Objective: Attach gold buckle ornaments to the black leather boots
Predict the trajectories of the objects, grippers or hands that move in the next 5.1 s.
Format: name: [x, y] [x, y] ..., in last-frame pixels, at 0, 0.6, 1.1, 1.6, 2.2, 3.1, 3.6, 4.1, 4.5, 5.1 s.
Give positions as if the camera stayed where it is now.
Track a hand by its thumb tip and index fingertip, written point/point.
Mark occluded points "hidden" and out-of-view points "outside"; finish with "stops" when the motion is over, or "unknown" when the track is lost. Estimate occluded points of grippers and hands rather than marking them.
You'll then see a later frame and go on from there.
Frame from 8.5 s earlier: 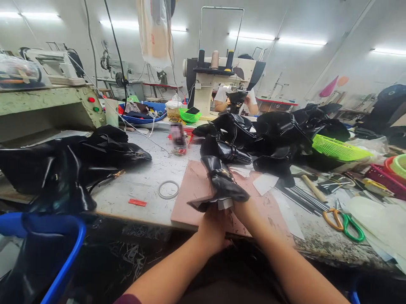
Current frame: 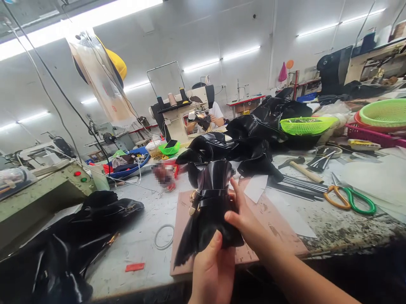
black leather boot upper with gold buckle: [209, 211] [207, 211] [211, 209] [212, 212] [220, 215] [209, 222] stops
narrow black strip: hidden hidden hidden hidden [273, 181] [238, 237] [223, 257] [195, 238] [203, 243] [203, 245]
left hand: [218, 228]/[215, 214] [212, 230]/[210, 212] [206, 235]/[208, 211] [231, 248]/[233, 242] [223, 228]/[222, 217] [222, 240]/[217, 255] [205, 246]/[200, 258] [178, 248]/[176, 245] [198, 246]/[201, 237] [195, 257]/[202, 241]
right hand: [228, 207]/[230, 177] [222, 234]/[227, 178] [231, 215]/[224, 173] [208, 225]/[207, 221] [276, 185]/[275, 187] [229, 246]/[228, 256] [256, 232]/[259, 239] [253, 267]/[246, 268] [206, 241]/[212, 247] [209, 238]/[213, 245]

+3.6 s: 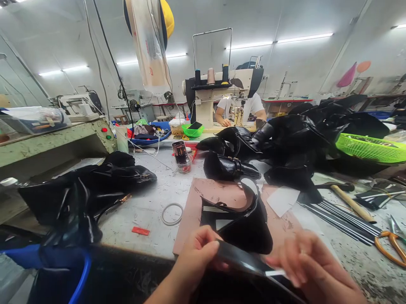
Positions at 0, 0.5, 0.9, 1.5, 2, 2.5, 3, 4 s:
black leather boot upper with gold buckle: [240, 221] [240, 221] [239, 216] [239, 218] [242, 219] [245, 216] [248, 220] [259, 228]
narrow black strip: [247, 263] [206, 226] [215, 234] [215, 236] [217, 239] [225, 242] [233, 251] [258, 238]
left hand: [225, 242]/[213, 250] [188, 229]/[185, 225] [210, 235]/[212, 226] [205, 244]/[213, 232] [217, 247]/[216, 234] [221, 250]/[222, 239] [230, 269]/[237, 268] [258, 257]/[245, 256]
right hand: [305, 255]/[304, 264] [275, 283]/[265, 281] [220, 233]/[224, 242] [223, 232]/[226, 240] [224, 235]/[227, 242] [231, 241]/[238, 246] [241, 248]/[248, 254] [281, 228]/[283, 222]

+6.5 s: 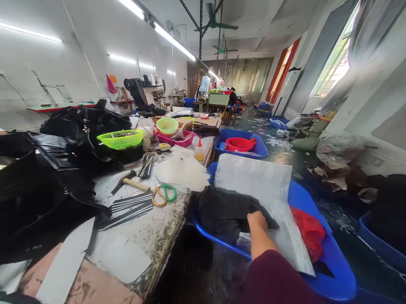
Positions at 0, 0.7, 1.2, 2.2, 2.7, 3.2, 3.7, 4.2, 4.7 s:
black fabric lining piece: [232, 211] [140, 255] outside hidden hidden hidden hidden hidden hidden
right hand: [246, 207]/[250, 206] outside outside unknown

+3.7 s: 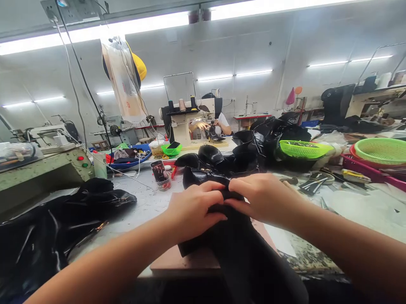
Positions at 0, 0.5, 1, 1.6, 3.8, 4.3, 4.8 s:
black leather boot upper with gold buckle: [193, 241] [193, 241] [193, 241] [193, 241] [209, 214] [200, 224] [191, 235]
black fabric lining piece: [244, 245] [223, 226] [215, 225] [225, 236] [257, 245] [243, 260] [230, 276]
left hand: [220, 216]/[219, 212] [204, 196]/[197, 196] [195, 200]/[191, 200] [215, 216]/[203, 190] [221, 241]/[227, 233] unknown
right hand: [229, 199]/[234, 195] [254, 231]/[242, 220] [269, 241]/[276, 242] [229, 225]/[229, 211] [238, 221]/[233, 219] [230, 219]/[228, 216] [214, 217]/[207, 217]

